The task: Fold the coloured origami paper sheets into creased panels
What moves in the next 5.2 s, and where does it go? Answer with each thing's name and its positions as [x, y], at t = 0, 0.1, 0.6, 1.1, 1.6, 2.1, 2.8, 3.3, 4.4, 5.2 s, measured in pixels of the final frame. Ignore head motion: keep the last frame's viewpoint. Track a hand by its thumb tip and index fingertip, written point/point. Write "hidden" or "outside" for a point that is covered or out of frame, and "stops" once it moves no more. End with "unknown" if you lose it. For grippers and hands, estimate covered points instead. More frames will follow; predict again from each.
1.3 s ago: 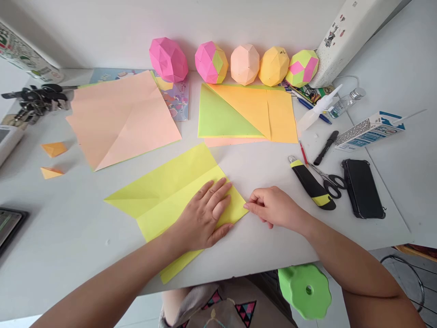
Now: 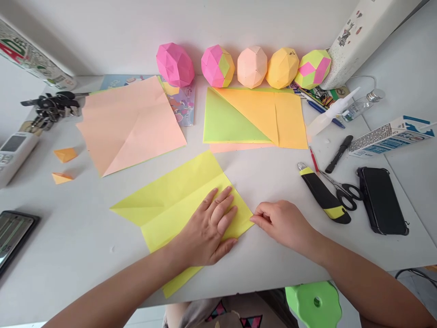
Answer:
yellow origami paper sheet: [184, 211] [184, 211] [185, 212] [184, 212] [184, 211] [184, 212] [183, 213] [184, 214] [185, 210] [199, 206]
left hand: [237, 238]/[245, 208] [238, 239]/[245, 206] [239, 238]/[243, 205] [239, 237]/[245, 204] [237, 236]/[243, 206] [238, 236]/[244, 206] [240, 240]/[242, 205] [241, 240]/[239, 206] [235, 229]/[235, 208] [214, 295]/[198, 242]
right hand: [253, 216]/[260, 224] [254, 216]/[260, 225] [254, 216]/[261, 225] [254, 216]/[261, 225] [257, 217]/[265, 221] [249, 216]/[260, 221] [255, 221]/[264, 195] [250, 219]/[237, 204] stops

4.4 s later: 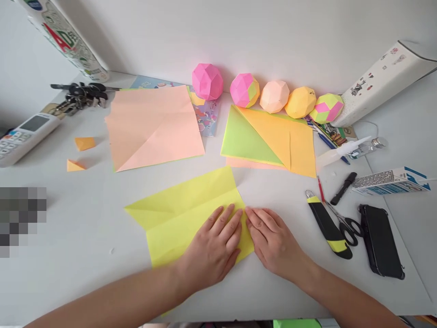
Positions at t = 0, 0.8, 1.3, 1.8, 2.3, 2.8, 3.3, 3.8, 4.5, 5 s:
yellow origami paper sheet: [193, 220] [208, 219] [204, 218] [203, 219] [205, 219] [206, 216] [204, 220] [203, 226] stops
left hand: [239, 248]/[241, 226] [212, 320]/[201, 257] outside/[212, 264] outside/[211, 271] [203, 266]/[201, 243] [218, 262]/[200, 231] [212, 270]/[199, 235] [177, 292]/[186, 248] [163, 292]/[185, 245] [159, 293]/[185, 245]
right hand: [255, 235]/[244, 223] [253, 238]/[243, 225] [227, 248]/[240, 229] [243, 240]/[243, 227] [247, 237]/[245, 226] [222, 249]/[243, 225] [235, 247]/[245, 224] [259, 237]/[246, 227] [181, 321]/[170, 301] [199, 310]/[189, 291]

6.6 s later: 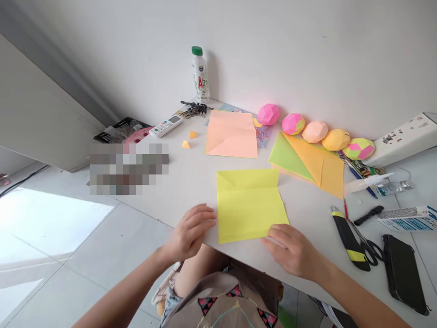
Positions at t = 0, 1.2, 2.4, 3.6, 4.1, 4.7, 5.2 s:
yellow origami paper sheet: [251, 204] [249, 207] [258, 193] [257, 194] [258, 193] [259, 194] [261, 195]
left hand: [205, 230]/[221, 225] [214, 249]/[221, 250] [152, 223]/[156, 210] [232, 172]/[237, 169] [235, 168]/[232, 167] [248, 214]/[252, 190] [243, 224]/[254, 198]
right hand: [274, 245]/[261, 243] [279, 241]/[266, 239] [273, 206]/[275, 190] [268, 216]/[274, 202] [268, 214]/[273, 199] [279, 203]/[279, 196] [271, 209]/[277, 202]

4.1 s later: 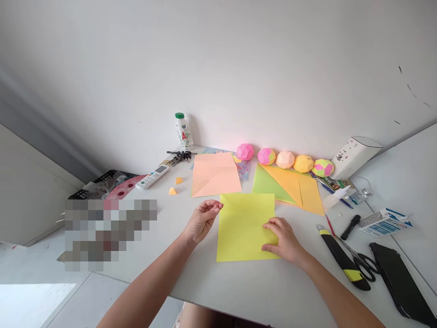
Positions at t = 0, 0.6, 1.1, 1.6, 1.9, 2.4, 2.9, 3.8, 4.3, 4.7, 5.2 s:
yellow origami paper sheet: [247, 226] [248, 227] [250, 227] [254, 231] [254, 233] [252, 232] [251, 231] [248, 231] [247, 229] [260, 219] [256, 221]
left hand: [218, 207]/[217, 206] [239, 251]/[240, 224] [237, 265]/[244, 231] [237, 254]/[246, 238] [241, 273]/[247, 240] [239, 266]/[246, 254] [246, 263]/[245, 263] [251, 273]/[250, 267] [252, 261]/[248, 271] [232, 233]/[238, 237] [239, 238]/[241, 243]
right hand: [260, 246]/[262, 229] [267, 231]/[267, 224] [262, 240]/[266, 231] [268, 245]/[270, 240] [275, 266]/[267, 238] [272, 285]/[264, 256] [269, 282]/[266, 263] [266, 278]/[264, 268] [260, 264]/[262, 269] [278, 242]/[275, 250] [277, 245]/[274, 252]

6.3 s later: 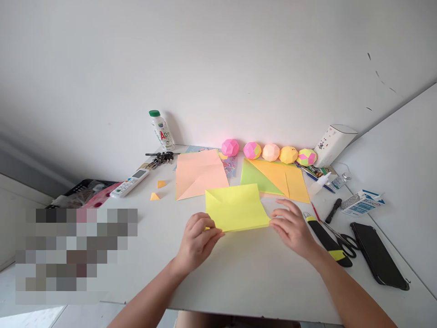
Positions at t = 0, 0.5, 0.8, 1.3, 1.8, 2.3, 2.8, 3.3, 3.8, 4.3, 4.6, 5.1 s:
yellow origami paper sheet: [236, 208] [249, 214] [247, 212] [246, 211] [245, 208] [245, 208] [242, 208] [224, 221] [203, 178] stops
orange folded origami paper sheet: [283, 179] [283, 179] [283, 179] [283, 179] [283, 179] [283, 179] [283, 179] [283, 179] [283, 179] [283, 176] [284, 177] [261, 195]
left hand: [218, 230]/[222, 233] [216, 227]/[218, 230] [217, 227]/[218, 231] [216, 225]/[218, 228] [207, 216]/[208, 214] [210, 219]/[211, 212] [212, 222]/[214, 214] [187, 202]/[191, 193] [165, 178]/[163, 171] [202, 199]/[203, 189] [198, 196]/[197, 187] [201, 194]/[203, 185]
right hand: [275, 222]/[271, 227] [288, 215]/[282, 222] [281, 221]/[283, 226] [278, 221]/[284, 229] [282, 214]/[287, 222] [285, 215]/[288, 221] [290, 215]/[287, 212] [263, 223]/[259, 217] [224, 175]/[226, 174] [260, 180]/[261, 175] [271, 184]/[273, 180] [271, 210]/[263, 212]

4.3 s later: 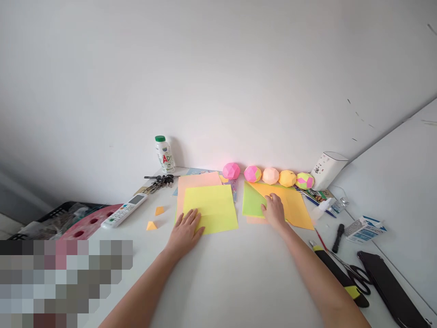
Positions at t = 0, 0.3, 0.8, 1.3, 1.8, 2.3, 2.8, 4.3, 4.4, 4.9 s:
orange folded origami paper sheet: [286, 202] [286, 202] [267, 223] [263, 253] [260, 267] [258, 264] [258, 264] [257, 264] [256, 265] [257, 267]
left hand: [203, 227]/[203, 215] [199, 225]/[198, 214] [204, 223]/[205, 213] [237, 289]/[242, 251] [235, 276]/[245, 265] [236, 275]/[242, 269] [235, 274]/[241, 270] [224, 247]/[229, 242] [227, 251]/[231, 243] [233, 265]/[232, 246]
right hand: [262, 205]/[262, 199] [272, 209]/[275, 204] [276, 240]/[268, 241] [280, 261]/[275, 248] [277, 277]/[275, 275] [278, 260]/[276, 264] [279, 260]/[277, 266] [277, 262]/[278, 246] [278, 262]/[280, 247] [279, 263]/[281, 251]

